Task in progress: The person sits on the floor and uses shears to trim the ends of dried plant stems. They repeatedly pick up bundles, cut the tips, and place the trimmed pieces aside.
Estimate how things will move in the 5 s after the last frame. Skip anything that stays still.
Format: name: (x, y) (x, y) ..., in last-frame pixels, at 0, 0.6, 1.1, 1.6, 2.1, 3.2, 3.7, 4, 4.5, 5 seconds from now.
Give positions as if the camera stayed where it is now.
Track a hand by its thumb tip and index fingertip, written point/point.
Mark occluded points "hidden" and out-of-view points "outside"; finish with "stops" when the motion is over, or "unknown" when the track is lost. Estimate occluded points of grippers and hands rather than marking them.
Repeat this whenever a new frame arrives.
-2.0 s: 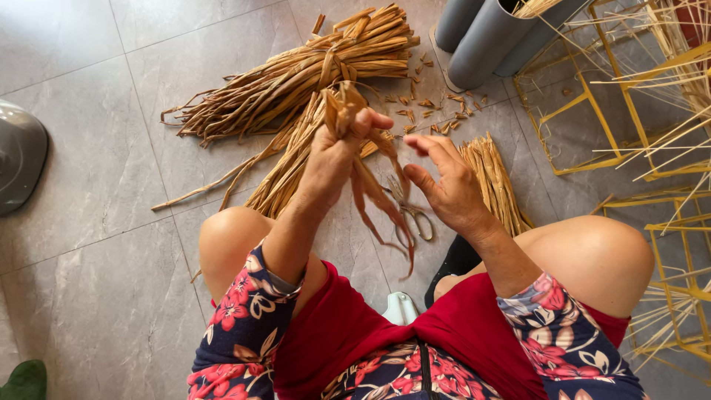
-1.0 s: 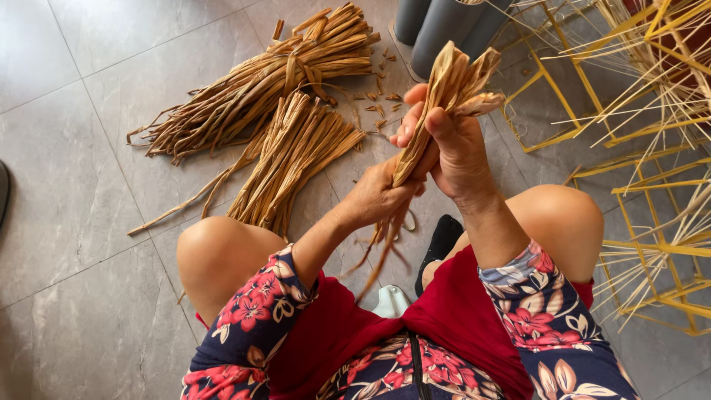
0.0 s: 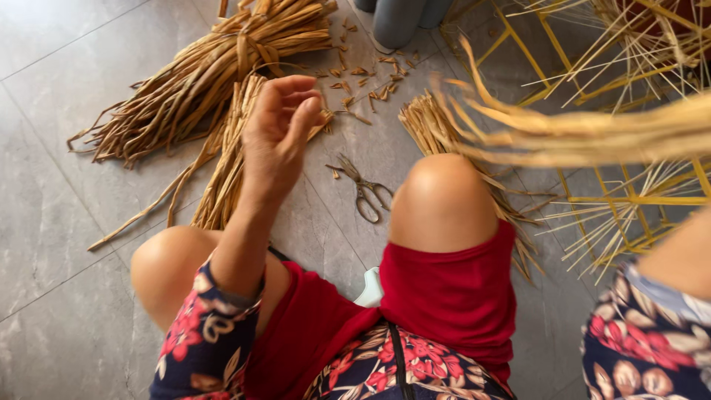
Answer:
metal shears: (361, 186) (361, 186) (361, 186) (359, 187) (387, 184) outside (418, 72) (421, 56) (396, 76) (381, 102)
handful of dried plant stems: (437, 132) (456, 141) (446, 146) hidden hidden hidden hidden hidden hidden hidden
handful of dried plant stems: hidden hidden hidden hidden hidden (344, 120) (344, 156) (334, 152) (334, 146) (316, 138)
left hand: (315, 103)/(312, 85) (282, 125)/(284, 119) (284, 132)/(281, 128) (259, 131)/(254, 130) (301, 147)/(285, 138) (379, 115)/(372, 86) (378, 155)/(377, 141) (362, 144)/(367, 133) (359, 135)/(365, 125) (334, 119)/(332, 108)

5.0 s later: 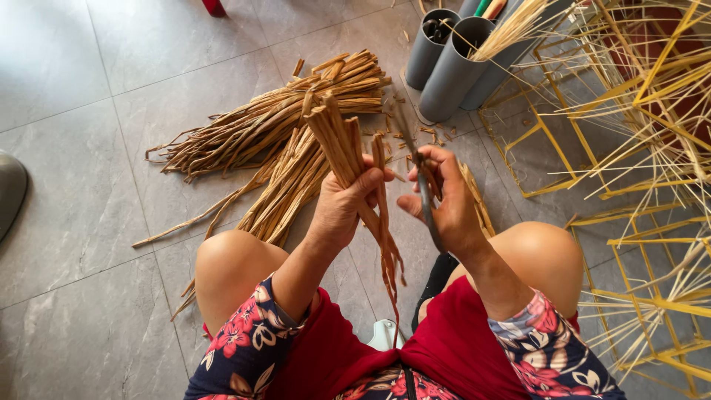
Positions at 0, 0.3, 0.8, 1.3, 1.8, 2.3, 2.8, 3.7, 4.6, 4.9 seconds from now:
metal shears: (419, 167) (393, 187) (389, 185) (438, 171) (454, 148) (460, 146) (454, 151) (429, 170) (397, 189) (403, 183)
handful of dried plant stems: (358, 187) (351, 186) (351, 187) (367, 192) (382, 210) (369, 198) (373, 202) (354, 190) (352, 191) (361, 192)
left hand: (376, 174)/(376, 165) (368, 168)/(368, 164) (373, 171)/(375, 165) (387, 183)/(395, 177) (403, 207)/(413, 208) (390, 192)/(397, 188) (389, 186)/(399, 186) (380, 180)/(382, 172) (376, 174)/(376, 173) (382, 177)/(386, 176)
right hand: (397, 201)/(418, 154) (379, 218)/(401, 170) (374, 215)/(397, 174) (406, 192)/(419, 165) (414, 174)/(427, 146) (419, 175)/(431, 147) (418, 182)/(429, 149) (397, 202)/(418, 161) (376, 217)/(399, 178) (383, 210)/(397, 178)

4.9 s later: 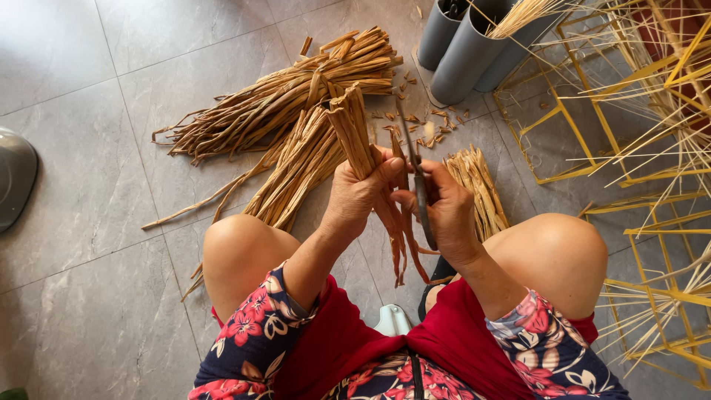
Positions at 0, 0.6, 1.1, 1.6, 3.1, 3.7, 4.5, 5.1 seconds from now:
metal shears: (417, 170) (430, 151) (446, 131) (456, 131) (404, 176) (403, 169) (453, 139) (431, 148)
handful of dried plant stems: (370, 178) (374, 177) (400, 198) (372, 187) (357, 180) (367, 184) (379, 191) (369, 192)
left hand: (393, 162)/(396, 161) (391, 164)/(399, 165) (414, 187)/(428, 202) (388, 160)/(393, 168) (375, 155)/(377, 147) (386, 165)/(395, 163) (403, 178)/(399, 162) (398, 176)/(398, 167)
right hand: (392, 196)/(408, 163) (406, 183)/(428, 149) (428, 158)/(445, 128) (434, 169)/(443, 133) (386, 204)/(409, 164) (391, 191)/(404, 159) (428, 168)/(436, 142) (410, 178)/(418, 149)

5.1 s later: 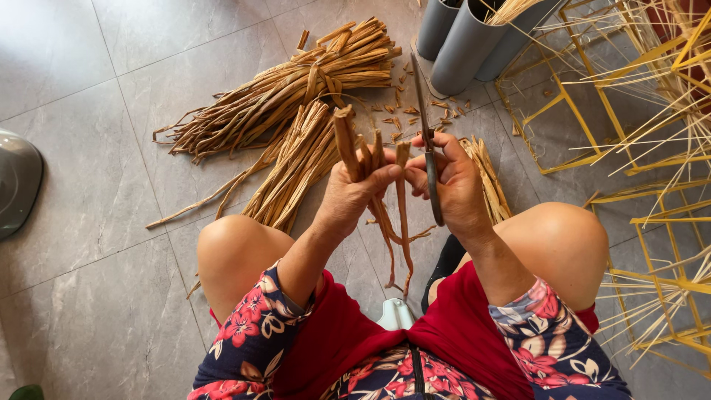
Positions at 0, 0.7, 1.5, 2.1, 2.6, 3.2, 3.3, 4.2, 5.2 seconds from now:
metal shears: (428, 141) (402, 172) (411, 158) (431, 140) (445, 135) (424, 138) (422, 140) (398, 172) (401, 162)
handful of dried plant stems: (367, 187) (356, 177) (362, 179) (397, 191) (389, 194) (378, 193) (376, 193) (359, 183) (361, 185)
left hand: (395, 170)/(395, 161) (373, 149)/(373, 145) (377, 161)/(383, 146) (417, 193)/(404, 172) (388, 161)/(401, 157) (389, 166)/(395, 160) (392, 167)/(394, 159) (361, 148)/(365, 147) (367, 152)/(373, 144)
right hand: (407, 172)/(415, 142) (382, 205)/(406, 160) (394, 187)/(402, 155) (404, 166)/(419, 137) (424, 172)/(424, 138) (403, 181)/(411, 139) (404, 179)/(413, 138) (382, 205)/(404, 153) (385, 190)/(394, 155)

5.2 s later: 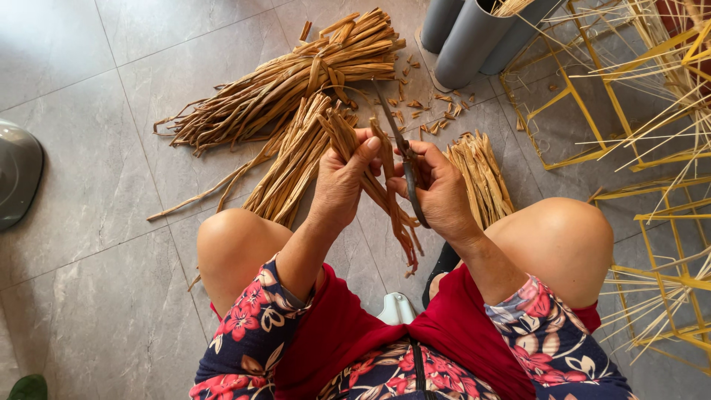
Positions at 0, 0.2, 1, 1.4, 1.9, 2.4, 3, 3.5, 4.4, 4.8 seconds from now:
metal shears: (404, 156) (398, 153) (424, 155) (403, 145) (553, 127) (511, 154) (491, 167) (491, 170) (592, 162) (535, 99)
handful of dried plant stems: (364, 178) (370, 183) (365, 190) (378, 170) (472, 140) (687, 226) (494, 192) hidden hidden hidden
handful of dried plant stems: hidden hidden hidden hidden hidden hidden hidden hidden (302, 145) (286, 79)
left hand: (370, 144)/(376, 136) (385, 152)/(389, 143) (396, 176)/(384, 169) (394, 141)/(396, 139) (430, 195)/(432, 174) (400, 196)/(399, 162) (361, 196)/(356, 176) (301, 132)/(295, 128) (317, 141)/(309, 136) (304, 81)/(305, 87)
right hand: (388, 183)/(398, 148) (390, 182)/(396, 145) (422, 191)/(430, 146) (380, 181)/(398, 143) (501, 130)/(523, 101) outside (486, 169)/(497, 153) (489, 182)/(497, 164) (577, 184)/(590, 149) (518, 149)/(525, 88)

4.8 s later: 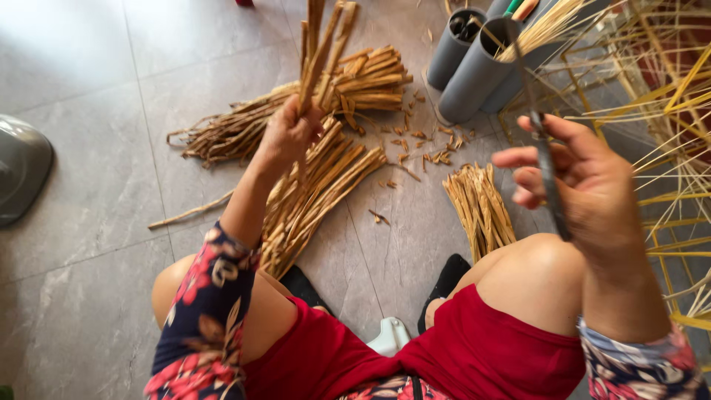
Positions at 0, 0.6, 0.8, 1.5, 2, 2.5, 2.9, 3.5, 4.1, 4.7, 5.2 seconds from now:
metal shears: (539, 131) (453, 129) (457, 126) (454, 125) (471, 118) (478, 118) (475, 120) (418, 156) (403, 167) (404, 170) (412, 155)
handful of dried plant stems: (307, 100) (408, 184) (404, 184) (391, 184) (389, 183) (388, 186) (386, 186) (356, 168) (357, 168) (361, 168) (363, 170)
left hand: (323, 103)/(323, 109) (412, 190)/(427, 185) (407, 173)/(424, 169) (417, 182)/(420, 175) (416, 187)/(424, 184) (420, 190)/(426, 180) (419, 184)/(419, 187) (375, 148)/(377, 149) (375, 149)/(379, 151) (379, 151)/(382, 152) (383, 156)/(388, 155)
right hand: (523, 175)/(530, 121) (435, 158)/(449, 119) (437, 154)/(452, 117) (434, 160)/(444, 119) (446, 149)/(458, 114) (449, 151)/(459, 117) (445, 152)/(457, 117) (399, 190)/(421, 141) (379, 200)/(408, 156) (385, 200)/(404, 158) (393, 191)/(404, 157)

